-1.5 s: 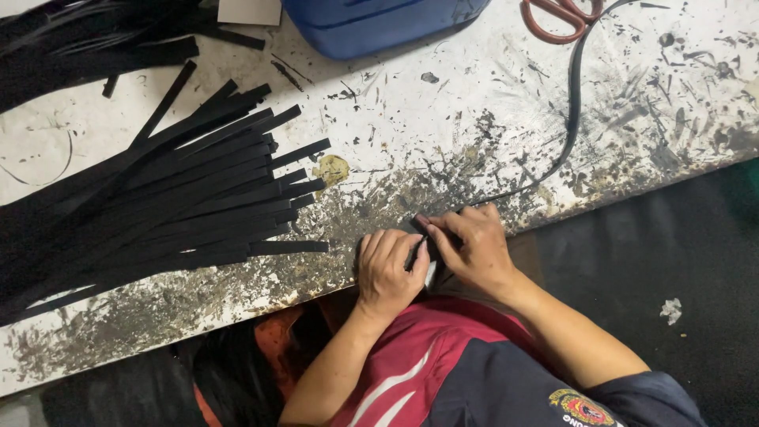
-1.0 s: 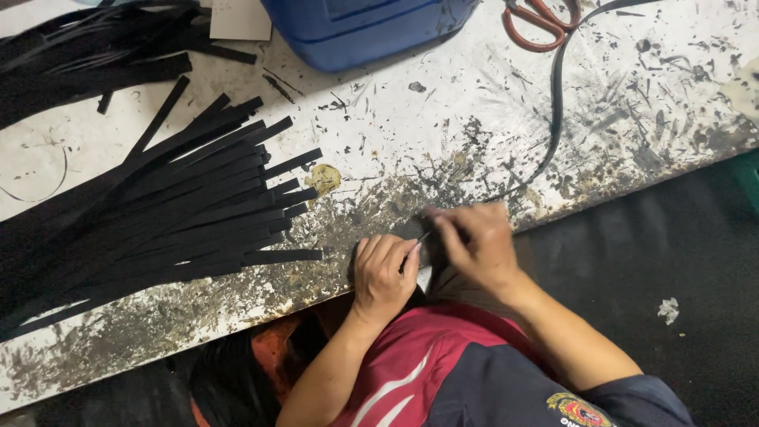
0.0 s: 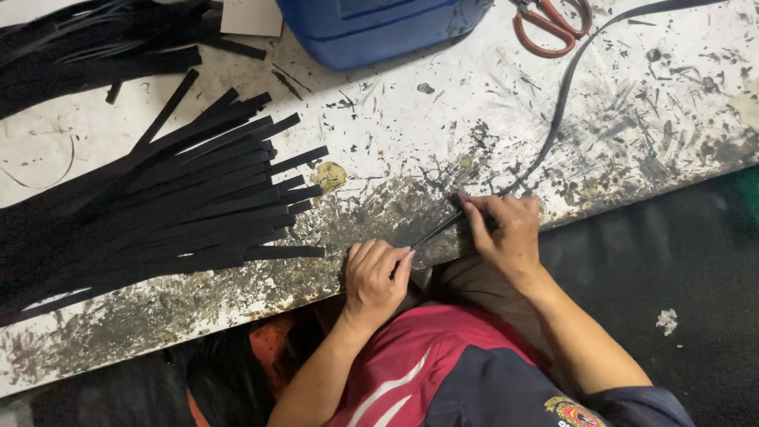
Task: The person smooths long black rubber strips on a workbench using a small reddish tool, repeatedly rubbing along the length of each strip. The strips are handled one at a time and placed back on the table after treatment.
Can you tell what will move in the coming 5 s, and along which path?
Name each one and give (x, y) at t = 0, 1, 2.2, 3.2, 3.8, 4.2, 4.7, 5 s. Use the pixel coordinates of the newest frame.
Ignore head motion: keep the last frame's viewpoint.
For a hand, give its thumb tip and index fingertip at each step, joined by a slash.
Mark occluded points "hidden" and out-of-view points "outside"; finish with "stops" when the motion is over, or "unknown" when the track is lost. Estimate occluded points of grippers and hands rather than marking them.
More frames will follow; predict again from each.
long black rubber strip: (553, 133) (555, 122) (563, 122) (569, 117) (580, 114) (580, 115) (593, 109) (592, 112)
small reddish tool: (464, 198) (416, 233) (444, 213) (430, 225) (450, 208) (463, 198) (472, 191) (447, 212)
right hand: (467, 210)/(468, 204) (421, 247)/(422, 240) (451, 222)/(450, 218) (437, 230)/(440, 229) (453, 219)/(453, 212) (471, 211)/(473, 206) (482, 202)/(483, 201) (455, 223)/(455, 218)

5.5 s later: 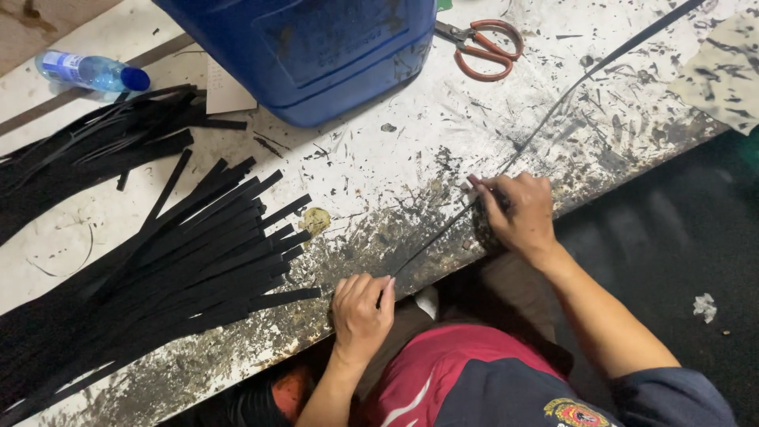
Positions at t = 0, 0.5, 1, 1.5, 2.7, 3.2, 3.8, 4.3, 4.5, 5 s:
long black rubber strip: (540, 125) (529, 130) (520, 131) (530, 125) (542, 118) (536, 125) (523, 130) (528, 129) (516, 141) (504, 151)
small reddish tool: (474, 181) (454, 197) (435, 209) (435, 213) (440, 211) (433, 209) (398, 245) (393, 248) (471, 181) (435, 210)
right hand: (481, 190)/(483, 188) (458, 207)/(462, 202) (434, 224)/(437, 221) (443, 221)/(445, 218) (446, 220)/(451, 216) (443, 217)/(444, 212) (403, 252)/(401, 249) (400, 254)/(402, 251) (477, 190)/(478, 186) (426, 223)/(439, 214)

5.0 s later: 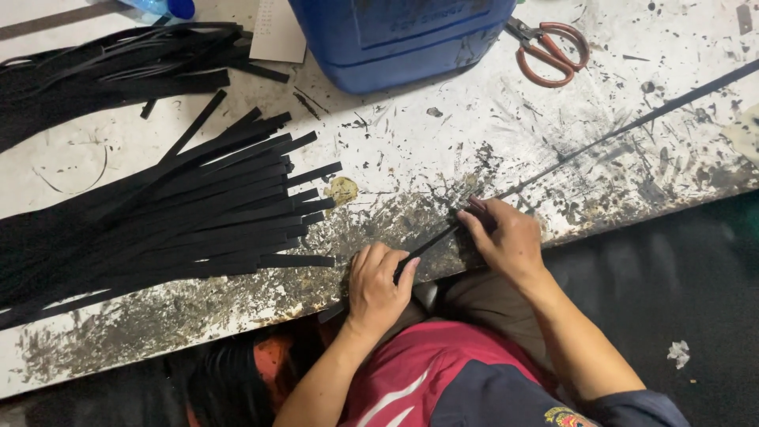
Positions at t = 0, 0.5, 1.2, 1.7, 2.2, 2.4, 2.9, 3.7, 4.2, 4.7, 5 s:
long black rubber strip: (562, 160) (584, 127) (544, 154) (522, 163) (512, 166) (510, 164) (506, 167) (508, 167) (506, 164) (503, 165) (508, 161)
small reddish tool: (473, 205) (537, 161) (495, 179) (409, 241) (413, 234) (396, 249) (389, 252) (389, 248) (383, 251) (407, 217) (411, 216)
left hand: (418, 259)/(405, 257) (437, 235)/(434, 233) (411, 259)/(405, 260) (403, 263)/(398, 267) (399, 263)/(394, 269) (397, 265)/(394, 270) (392, 265)/(392, 270) (392, 263)/(391, 272) (390, 265)/(389, 268) (394, 259)/(391, 266) (393, 260)/(391, 266)
right hand: (461, 217)/(475, 211) (527, 180)/(530, 191) (502, 191)/(494, 174) (417, 254)/(408, 241) (426, 246)/(421, 237) (413, 261)/(407, 248) (400, 263)/(395, 253) (402, 257)/(397, 249) (400, 257)/(393, 250) (420, 225)/(417, 219) (424, 225)/(422, 220)

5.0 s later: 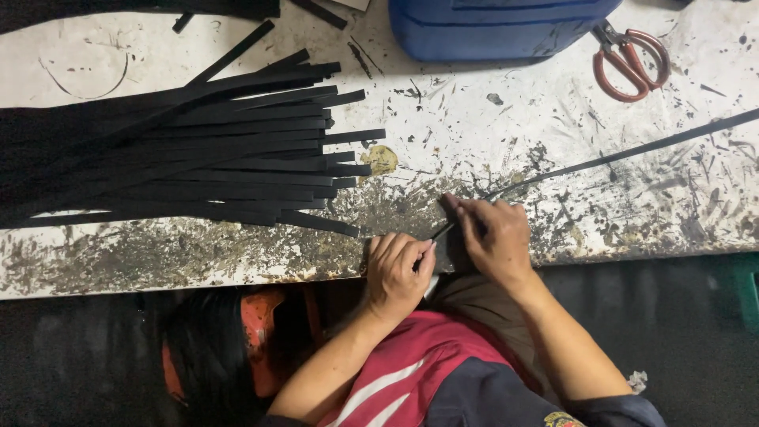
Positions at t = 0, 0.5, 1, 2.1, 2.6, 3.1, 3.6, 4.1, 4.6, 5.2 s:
long black rubber strip: (581, 166) (599, 168) (600, 168) (619, 163) (633, 161) (634, 145) (620, 161) (623, 156) (636, 156) (605, 160)
small reddish tool: (451, 202) (428, 217) (469, 193) (424, 223) (488, 188) (491, 189) (487, 193) (443, 214) (425, 218) (474, 194)
right hand: (463, 213)/(461, 208) (439, 228)/(436, 222) (477, 206)/(477, 200) (436, 236)/(435, 230) (495, 202)/(498, 198) (496, 200)/(497, 196) (494, 207)/(497, 204) (448, 224)/(450, 222) (439, 228)/(441, 226) (480, 206)/(484, 203)

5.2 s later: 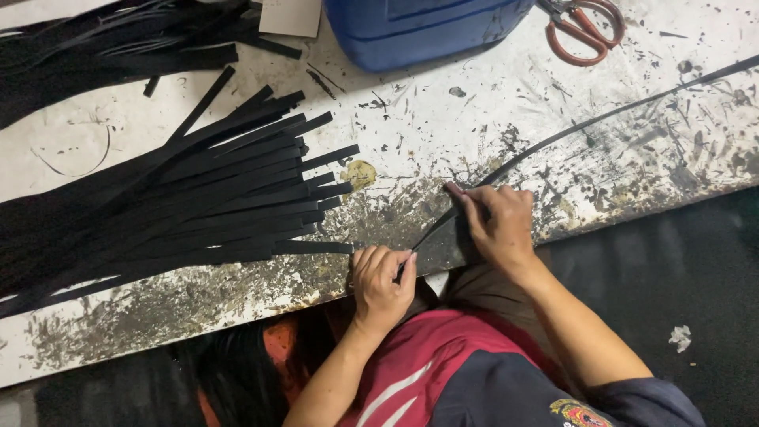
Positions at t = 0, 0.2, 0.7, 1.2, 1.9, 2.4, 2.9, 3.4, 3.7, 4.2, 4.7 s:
long black rubber strip: (567, 132) (561, 132) (575, 136) (563, 138) (581, 131) (589, 132) (588, 134) (588, 130) (598, 129) (585, 140) (580, 143)
small reddish tool: (453, 190) (397, 239) (402, 233) (435, 203) (432, 204) (457, 183) (462, 189) (413, 231) (463, 185) (429, 213) (445, 205)
left hand: (412, 255)/(408, 259) (409, 254)/(406, 260) (415, 250)/(412, 253) (405, 262)/(399, 265) (420, 247)/(414, 252) (431, 236)/(428, 236) (431, 245)/(425, 249) (426, 249)/(421, 252) (428, 251)/(422, 253) (427, 248)/(421, 252) (425, 255)/(420, 258)
right hand: (461, 200)/(465, 197) (410, 247)/(414, 244) (416, 240)/(418, 239) (446, 209)/(448, 207) (441, 210)/(443, 208) (467, 193)/(471, 191) (470, 200)/(473, 198) (430, 239)/(432, 237) (475, 197)/(478, 194) (438, 223)/(441, 220) (458, 214)/(462, 211)

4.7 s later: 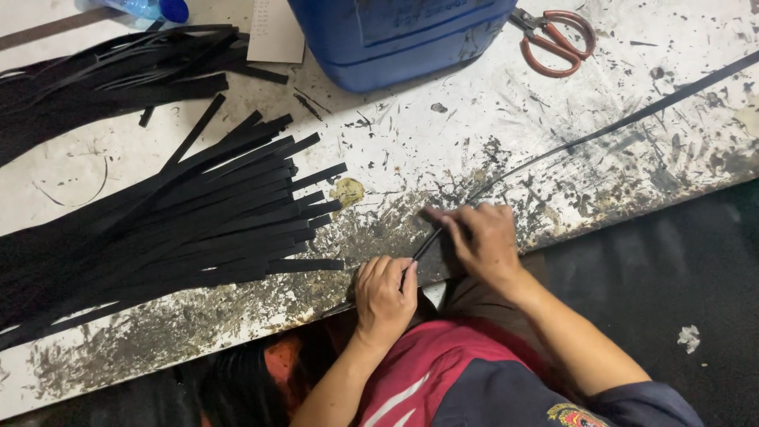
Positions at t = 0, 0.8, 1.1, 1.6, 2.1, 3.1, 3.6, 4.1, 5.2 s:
long black rubber strip: (557, 149) (559, 149) (562, 147) (570, 151) (567, 154) (574, 157) (575, 149) (566, 145) (560, 160)
small reddish tool: (433, 215) (424, 221) (410, 237) (425, 222) (462, 191) (409, 237) (470, 192) (418, 229) (444, 209)
right hand: (447, 223)/(450, 220) (434, 229)/(437, 229) (423, 244)/(426, 245) (437, 231)/(439, 227) (474, 201)/(477, 200) (423, 245)/(427, 245) (482, 204)/(485, 202) (428, 239)/(431, 237) (454, 221)/(457, 219)

